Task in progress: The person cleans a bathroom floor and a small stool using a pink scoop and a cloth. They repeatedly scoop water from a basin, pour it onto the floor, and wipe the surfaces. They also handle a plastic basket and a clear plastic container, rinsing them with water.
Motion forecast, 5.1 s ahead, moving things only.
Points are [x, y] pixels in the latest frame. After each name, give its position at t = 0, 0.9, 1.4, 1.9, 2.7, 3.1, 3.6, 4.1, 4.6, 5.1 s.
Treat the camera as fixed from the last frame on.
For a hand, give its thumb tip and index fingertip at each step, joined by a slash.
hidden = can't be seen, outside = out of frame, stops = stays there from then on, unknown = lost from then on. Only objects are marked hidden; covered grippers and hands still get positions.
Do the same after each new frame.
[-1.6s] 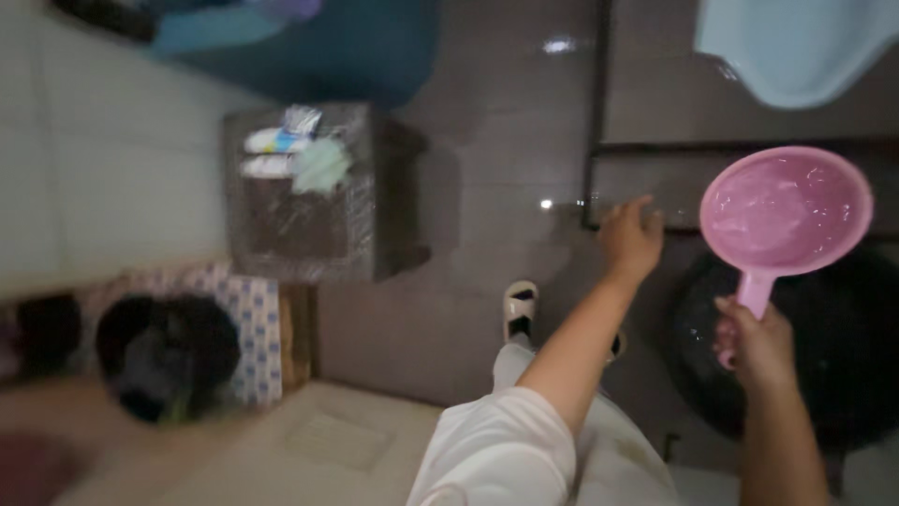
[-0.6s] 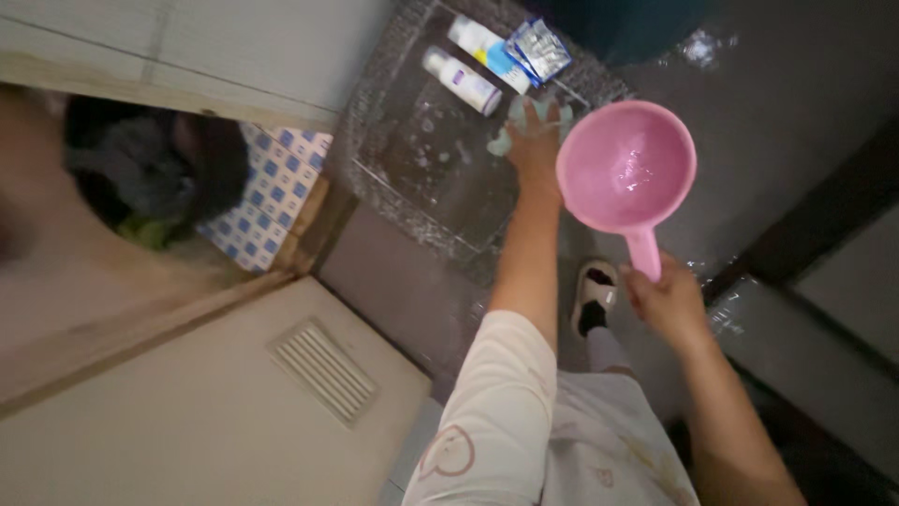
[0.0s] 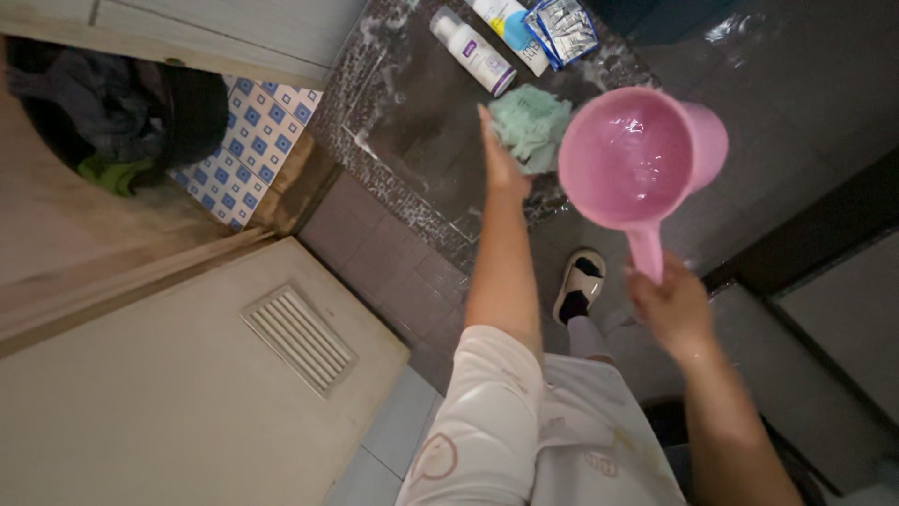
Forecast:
pink plastic scoop: [635, 166] [561, 223] [634, 265] outside outside [690, 126] [565, 95] [487, 123] [455, 222] [455, 222]
mint green mesh bath sponge: [530, 126] [501, 129] [530, 158] [604, 123] [589, 146] [545, 200] [545, 200] [545, 200] [558, 205] [500, 177]
white pump bottle with purple label: [473, 52] [473, 52] [473, 52] [473, 52] [473, 52] [473, 52] [499, 75] [431, 153] [446, 165] [465, 221]
left hand: [489, 122]/[515, 115] [518, 124]/[506, 111] [543, 144]/[529, 121] [645, 135]/[660, 112] [608, 166]/[614, 128] [540, 134]/[518, 119] [521, 108]/[480, 94] [422, 156]/[454, 145] [441, 165]/[484, 154] [472, 196]/[500, 177]
right hand: [629, 273]/[630, 265] [595, 280]/[600, 265] [640, 286]/[643, 269] [753, 273]/[749, 258] [792, 277]/[785, 259] [673, 230]/[666, 211] [604, 215]/[602, 200] [568, 190]/[580, 185] [560, 216]/[549, 187] [487, 205]/[486, 180]

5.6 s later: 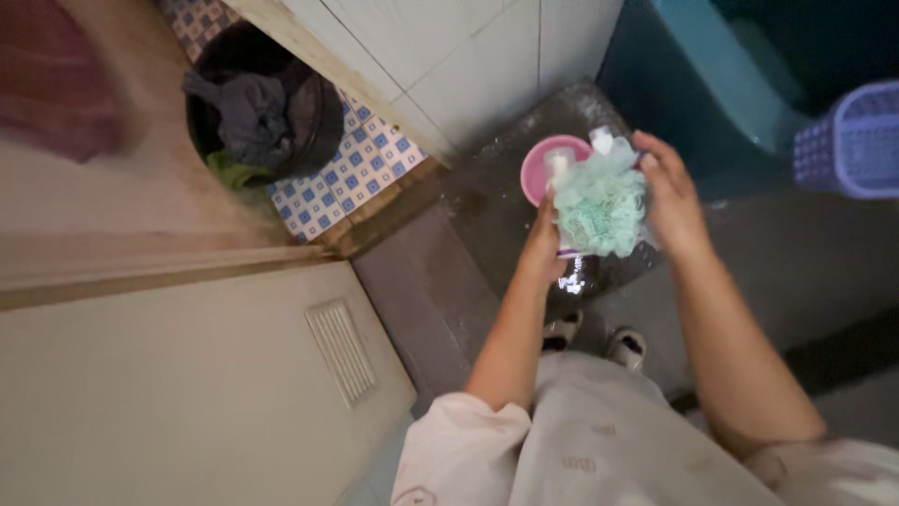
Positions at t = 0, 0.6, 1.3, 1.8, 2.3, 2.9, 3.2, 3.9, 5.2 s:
mint green mesh bath sponge: [601, 205] [612, 200] [655, 144] [630, 156] [626, 144] [634, 168] [618, 195] [626, 155] [596, 141]
white pump bottle with purple label: [560, 190] [593, 194] [618, 188] [611, 230] [617, 215] [617, 212] [620, 237] [604, 182] [600, 211]
left hand: [549, 191]/[582, 188] [574, 176]/[607, 183] [619, 177]/[629, 177] [635, 222]/[609, 177] [630, 194]/[601, 161] [600, 163]/[608, 152] [603, 170]/[629, 158] [588, 138]/[600, 128] [567, 161]/[598, 158]
right hand: [622, 176]/[627, 146] [594, 197]/[623, 158] [663, 143]/[664, 120] [625, 130]/[619, 123] [645, 131]/[633, 118] [657, 147]/[656, 128] [598, 216]/[635, 166] [611, 182]/[640, 129] [581, 152]/[610, 105]

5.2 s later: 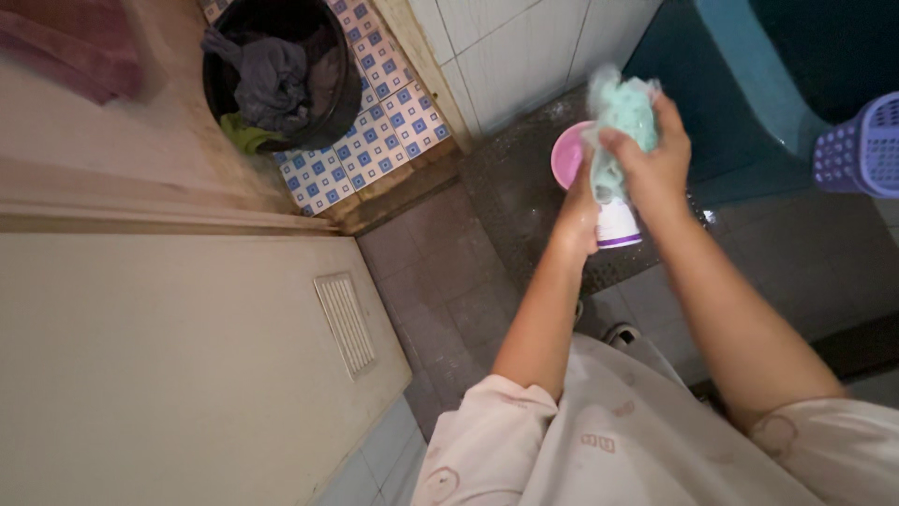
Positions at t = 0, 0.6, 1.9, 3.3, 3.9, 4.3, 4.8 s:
pink plastic scoop: [567, 156] [567, 156] [546, 148] [569, 176] [528, 179] stops
mint green mesh bath sponge: [624, 126] [621, 176] [557, 221] stops
white pump bottle with purple label: [614, 204] [557, 175] [499, 203] [496, 161] [819, 126] [806, 128] [743, 146]
left hand: [587, 151]/[616, 153] [536, 143]/[560, 149] [488, 180]/[498, 186] [516, 156]/[486, 139] [829, 152]/[818, 95] [735, 162]/[714, 125] [727, 167]/[695, 139]
right hand: [608, 136]/[640, 92] [604, 186]/[638, 154] [579, 204]/[587, 193] [582, 226]/[602, 209] [768, 141]/[811, 120] [817, 119]/[816, 121] [772, 149]/[794, 140]

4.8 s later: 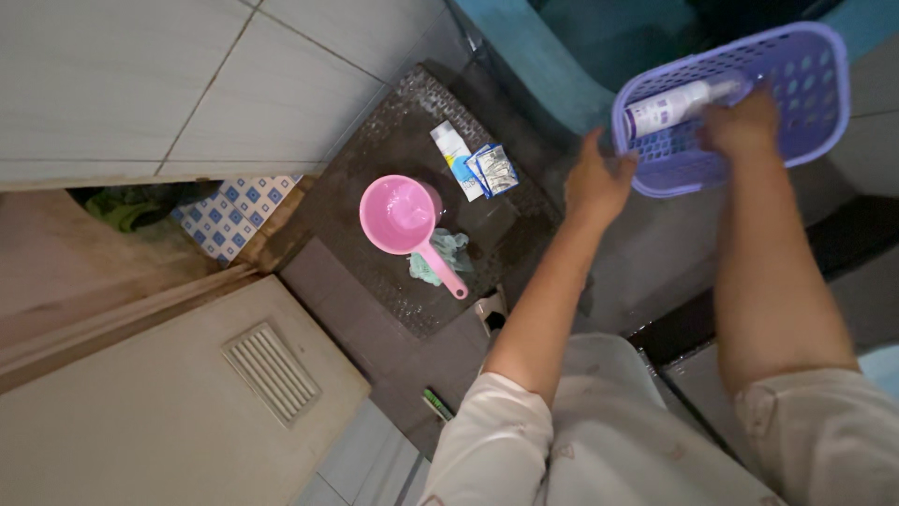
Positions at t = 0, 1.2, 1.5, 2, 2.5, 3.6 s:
pink plastic scoop: [402, 219] [390, 195] [388, 195] [413, 204] [494, 195] [413, 186]
white, blue and yellow tube: [458, 160] [431, 131] [441, 123] [374, 214] [361, 262] [397, 259]
left hand: [632, 154]/[596, 125] [387, 231]/[381, 222] [382, 226]/[377, 215] [419, 212]/[422, 207] [401, 229]/[408, 224] [423, 215]/[419, 201]
right hand: [709, 105]/[739, 86] [473, 157]/[496, 130] [497, 132]/[512, 132] [472, 196]/[479, 196] [518, 195]/[555, 185] [442, 229]/[458, 218]

